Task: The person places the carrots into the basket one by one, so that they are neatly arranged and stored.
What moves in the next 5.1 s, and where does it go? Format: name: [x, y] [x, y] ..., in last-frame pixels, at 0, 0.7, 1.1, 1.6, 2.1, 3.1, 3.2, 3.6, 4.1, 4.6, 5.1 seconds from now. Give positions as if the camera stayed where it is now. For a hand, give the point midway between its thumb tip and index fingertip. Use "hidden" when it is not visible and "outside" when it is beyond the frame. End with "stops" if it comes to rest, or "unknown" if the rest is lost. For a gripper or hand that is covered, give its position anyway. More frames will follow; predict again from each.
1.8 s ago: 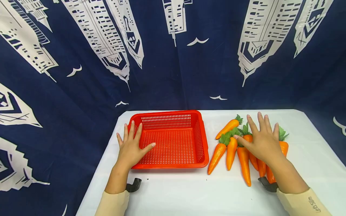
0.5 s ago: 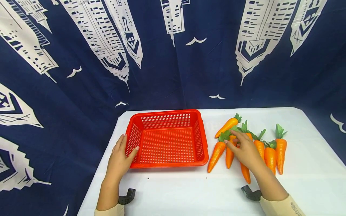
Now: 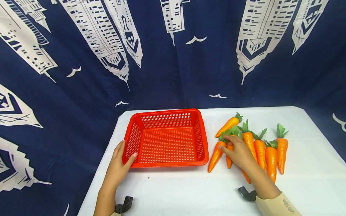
orange toy carrot with green leaves: [217, 154] [217, 153] [217, 153] [218, 151] [222, 145] [215, 124] [212, 122] [196, 118] [180, 121] [172, 131] [171, 140]
right hand: [226, 141] [222, 145] [222, 147] [221, 144] [227, 137] [218, 114] [214, 112] [200, 109] [183, 112] [174, 122] [173, 132]

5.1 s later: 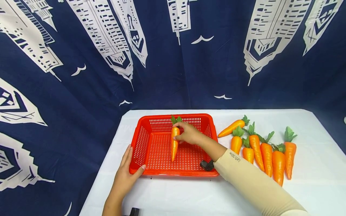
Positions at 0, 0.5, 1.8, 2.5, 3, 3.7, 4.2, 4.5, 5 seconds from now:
orange toy carrot with green leaves: [175, 141] [174, 148] stops
right hand: [176, 133] [178, 141] [179, 128] [192, 109] [212, 101] [233, 107] [240, 115] [241, 117] [241, 123]

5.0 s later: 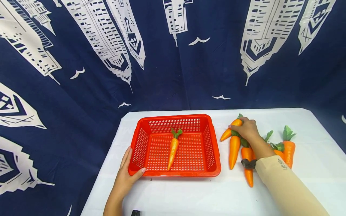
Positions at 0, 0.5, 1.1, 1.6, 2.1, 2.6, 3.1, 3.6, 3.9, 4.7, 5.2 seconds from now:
orange toy carrot with green leaves: [231, 128] [231, 129] [232, 125] [232, 117] [227, 110] [214, 109] [200, 112] [187, 119] [183, 124] [180, 140] [181, 146]
right hand: [239, 123] [238, 123] [237, 119] [236, 110] [232, 101] [219, 99] [205, 103] [192, 109] [187, 114] [183, 131] [184, 139]

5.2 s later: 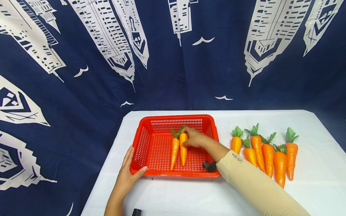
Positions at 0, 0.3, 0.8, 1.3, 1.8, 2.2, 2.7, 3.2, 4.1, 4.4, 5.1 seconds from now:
right hand: [186, 139] [184, 144] [182, 144] [183, 131] [186, 124] [190, 117] [203, 109] [221, 111] [236, 128] [238, 134] [238, 142]

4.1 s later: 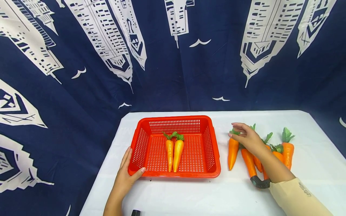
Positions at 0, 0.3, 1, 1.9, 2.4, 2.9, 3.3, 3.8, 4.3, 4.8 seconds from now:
orange toy carrot with green leaves: [233, 151] [233, 151] [233, 150] [232, 148] [235, 140] [233, 134] [229, 128] [214, 122] [198, 119] [186, 123]
right hand: [233, 129] [236, 134] [236, 142] [234, 140] [237, 130] [236, 122] [231, 116] [217, 110] [201, 109] [187, 114]

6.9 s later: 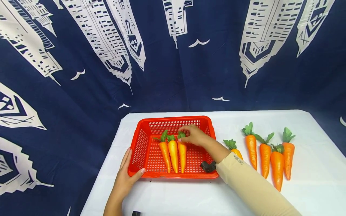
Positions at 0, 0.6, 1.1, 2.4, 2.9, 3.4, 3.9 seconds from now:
orange toy carrot with green leaves: [237, 155] [237, 155] [237, 155] [237, 155] [237, 155] [240, 166] [239, 165]
right hand: [182, 136] [185, 121] [197, 117] [232, 135] [234, 146] [235, 153] [236, 152]

